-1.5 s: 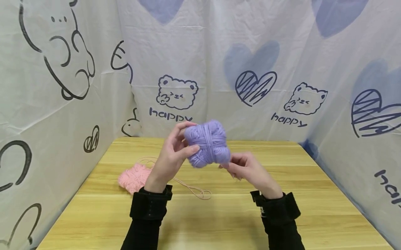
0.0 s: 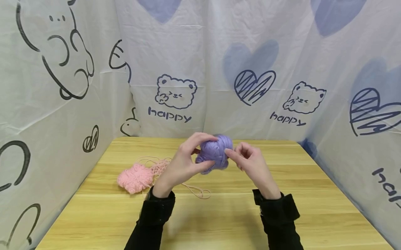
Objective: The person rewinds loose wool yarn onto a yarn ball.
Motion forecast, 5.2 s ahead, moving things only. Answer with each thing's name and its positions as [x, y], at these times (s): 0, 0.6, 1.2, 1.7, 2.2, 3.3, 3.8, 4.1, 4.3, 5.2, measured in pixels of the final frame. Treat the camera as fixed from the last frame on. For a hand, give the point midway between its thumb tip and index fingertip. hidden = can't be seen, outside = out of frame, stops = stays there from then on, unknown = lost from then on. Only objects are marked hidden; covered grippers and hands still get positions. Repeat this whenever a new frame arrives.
purple yarn ball: [214, 153] [221, 151] [257, 152] [274, 162] [277, 170] stops
pink yarn ball: [135, 178] [135, 178] [135, 178] [135, 178] [139, 180] [157, 162] [209, 140] [213, 136] [212, 140] [196, 133]
left hand: [214, 152] [214, 147] [198, 145] [173, 146] [142, 161] [157, 153] [205, 132] [202, 130] [201, 133] [184, 131]
right hand: [229, 155] [228, 142] [262, 147] [279, 158] [285, 165] [272, 150] [210, 140] [217, 134] [217, 136] [211, 161]

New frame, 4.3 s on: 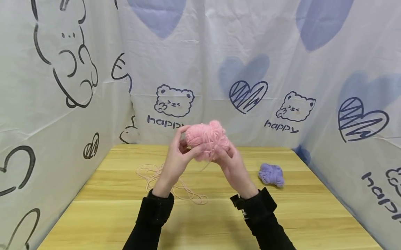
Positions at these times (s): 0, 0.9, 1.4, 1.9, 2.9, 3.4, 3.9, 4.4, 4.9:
pink yarn ball: [206, 141] [192, 135] [201, 144] [215, 171] [191, 139] [196, 140] [207, 170] [200, 158] [193, 143]
left hand: [198, 137] [181, 135] [190, 141] [208, 164] [184, 139] [186, 139] [204, 165] [197, 155] [184, 141]
right hand: [212, 139] [206, 164] [214, 159] [221, 158] [212, 167] [207, 168] [216, 164] [217, 159] [210, 168]

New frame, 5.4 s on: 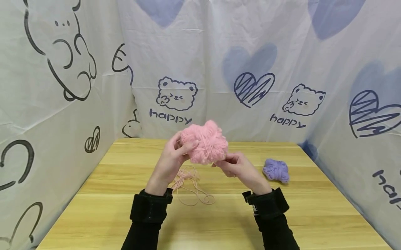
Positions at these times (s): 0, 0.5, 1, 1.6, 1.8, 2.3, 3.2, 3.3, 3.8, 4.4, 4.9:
pink yarn ball: [204, 143] [212, 168] [206, 167] [200, 140] [197, 137] [202, 142] [209, 168] [207, 167] [202, 146] [194, 136] [206, 166]
left hand: [194, 138] [207, 159] [206, 159] [190, 137] [186, 134] [190, 134] [209, 162] [207, 160] [195, 142] [183, 132] [202, 153]
right hand: [214, 164] [222, 167] [228, 157] [218, 163] [214, 165] [213, 164] [224, 155] [225, 155] [219, 160] [208, 168] [219, 166]

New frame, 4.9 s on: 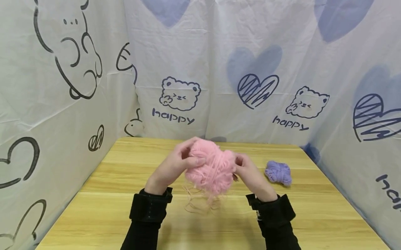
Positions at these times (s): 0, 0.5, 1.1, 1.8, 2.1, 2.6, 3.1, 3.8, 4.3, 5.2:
pink yarn ball: [210, 167] [206, 169] [201, 143] [202, 140] [210, 163] [211, 172] [208, 149] [205, 140] [214, 160] [207, 148]
left hand: [206, 154] [207, 161] [192, 137] [191, 132] [203, 150] [209, 164] [201, 144] [193, 134] [205, 150] [201, 143]
right hand: [223, 167] [226, 159] [219, 166] [213, 168] [222, 167] [228, 160] [224, 161] [215, 165] [223, 165] [225, 161]

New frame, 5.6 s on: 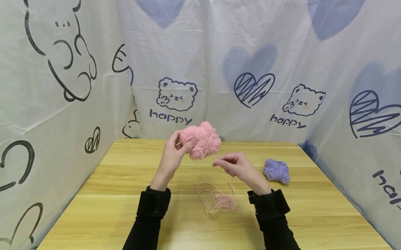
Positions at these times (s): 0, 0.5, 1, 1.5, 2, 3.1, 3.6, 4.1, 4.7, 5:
pink yarn ball: [200, 141] [206, 146] [213, 169] [209, 163] [207, 152] [207, 148] [210, 161] [213, 174] [207, 160] [204, 147]
left hand: [190, 137] [196, 141] [206, 160] [204, 158] [200, 147] [196, 141] [202, 152] [206, 166] [202, 155] [196, 143]
right hand: [214, 164] [216, 165] [222, 160] [222, 156] [219, 159] [216, 167] [223, 175] [223, 164] [220, 160] [215, 165]

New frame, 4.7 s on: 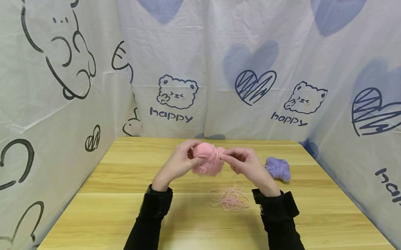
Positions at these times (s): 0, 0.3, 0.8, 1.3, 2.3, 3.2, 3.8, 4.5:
pink yarn ball: [208, 159] [205, 146] [205, 143] [210, 154] [209, 173] [205, 145] [209, 154] [211, 178]
left hand: [202, 153] [197, 142] [195, 139] [201, 148] [205, 166] [196, 140] [199, 145] [207, 169]
right hand: [221, 159] [216, 164] [213, 164] [222, 170] [221, 160] [213, 169] [221, 174] [223, 159]

